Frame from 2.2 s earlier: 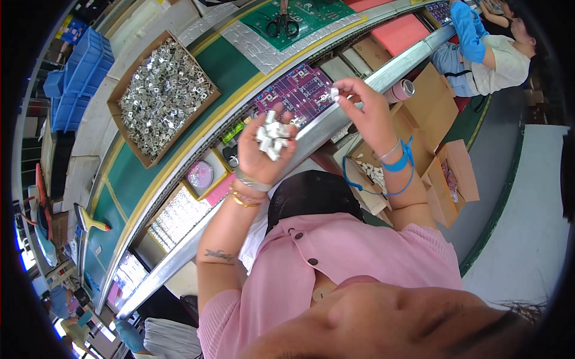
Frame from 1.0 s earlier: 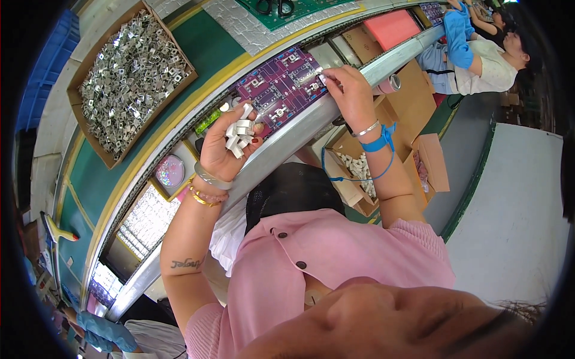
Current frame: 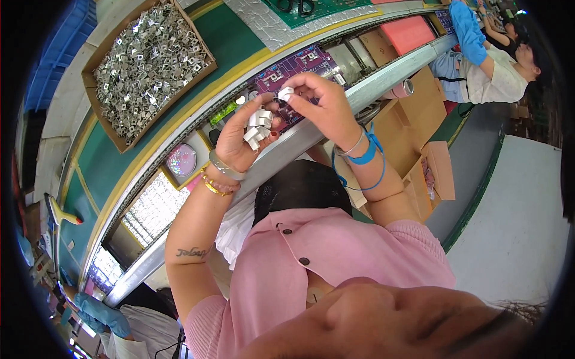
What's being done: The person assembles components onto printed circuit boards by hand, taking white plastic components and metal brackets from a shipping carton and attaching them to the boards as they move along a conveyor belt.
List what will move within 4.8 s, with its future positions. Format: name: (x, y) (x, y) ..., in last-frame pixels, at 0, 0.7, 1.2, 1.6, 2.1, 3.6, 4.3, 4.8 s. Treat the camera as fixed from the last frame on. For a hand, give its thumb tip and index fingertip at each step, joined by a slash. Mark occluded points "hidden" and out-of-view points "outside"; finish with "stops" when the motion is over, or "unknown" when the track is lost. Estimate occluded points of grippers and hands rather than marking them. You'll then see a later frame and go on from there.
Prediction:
white plastic component: (286, 93) (324, 90) (320, 87) hidden hidden hidden hidden hidden
right hand: (290, 101)/(285, 90) (330, 95)/(330, 86) (325, 92)/(326, 84) (297, 101)/(294, 86) (319, 102)/(318, 90) (309, 104)/(315, 97) (306, 103)/(312, 97) (274, 113)/(265, 94)

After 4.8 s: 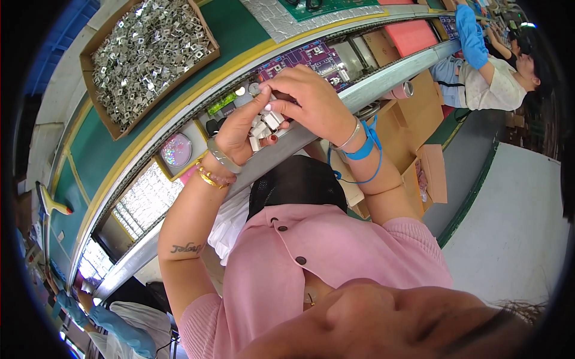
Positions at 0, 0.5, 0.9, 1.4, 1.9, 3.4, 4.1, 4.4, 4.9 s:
handful of white plastic components: (266, 125) (246, 104) (248, 105) (250, 104) (250, 105) (136, 186) (90, 277) (91, 276) (96, 271)
white plastic component: hidden (295, 107) (285, 107) (284, 103) (283, 101) hidden hidden hidden hidden
white plastic component: hidden hidden hidden hidden hidden (151, 189) (129, 249) (123, 251) (140, 237)
purple circuit board: hidden hidden hidden hidden hidden (99, 265) (99, 265) (99, 258) (109, 245)
purple circuit board: hidden hidden hidden hidden hidden (92, 278) (92, 278) (92, 270) (98, 261)
left hand: (263, 87)/(282, 98) (236, 82)/(258, 75) (238, 77)/(260, 74) (238, 75)/(261, 74) (248, 82)/(263, 73) (117, 188)/(119, 174) (81, 276)/(80, 268) (82, 273)/(84, 268) (86, 265)/(90, 261)
right hand: (276, 105)/(269, 84) (299, 109)/(298, 99) (290, 110)/(292, 104) (291, 106)/(292, 101) (290, 105)/(293, 100) (159, 189)/(147, 184) (133, 244)/(120, 248) (127, 249)/(116, 247) (144, 234)/(132, 231)

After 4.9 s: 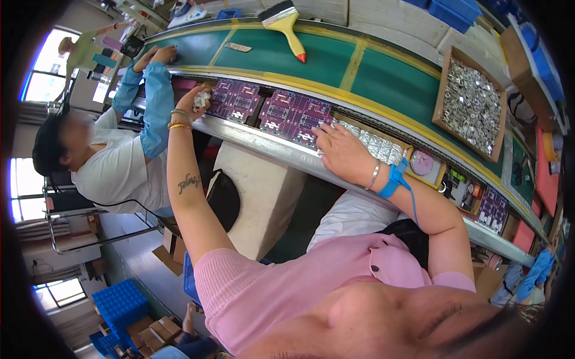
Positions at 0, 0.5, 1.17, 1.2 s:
handful of white plastic components: (201, 100) (270, 114) (396, 167) (407, 177)
white plastic component: (320, 153) (413, 191) (462, 199) (459, 196)
purple circuit board: (296, 118) (399, 155) (476, 191) (476, 191)
purple circuit board: (233, 101) (332, 127) (421, 160) (421, 160)
left hand: (203, 84)/(209, 89) (280, 97)/(287, 105) (401, 143)/(408, 154) (414, 152)/(420, 167)
right hand: (326, 156)/(322, 141) (414, 196)/(416, 179) (465, 208)/(472, 201) (460, 204)/(467, 197)

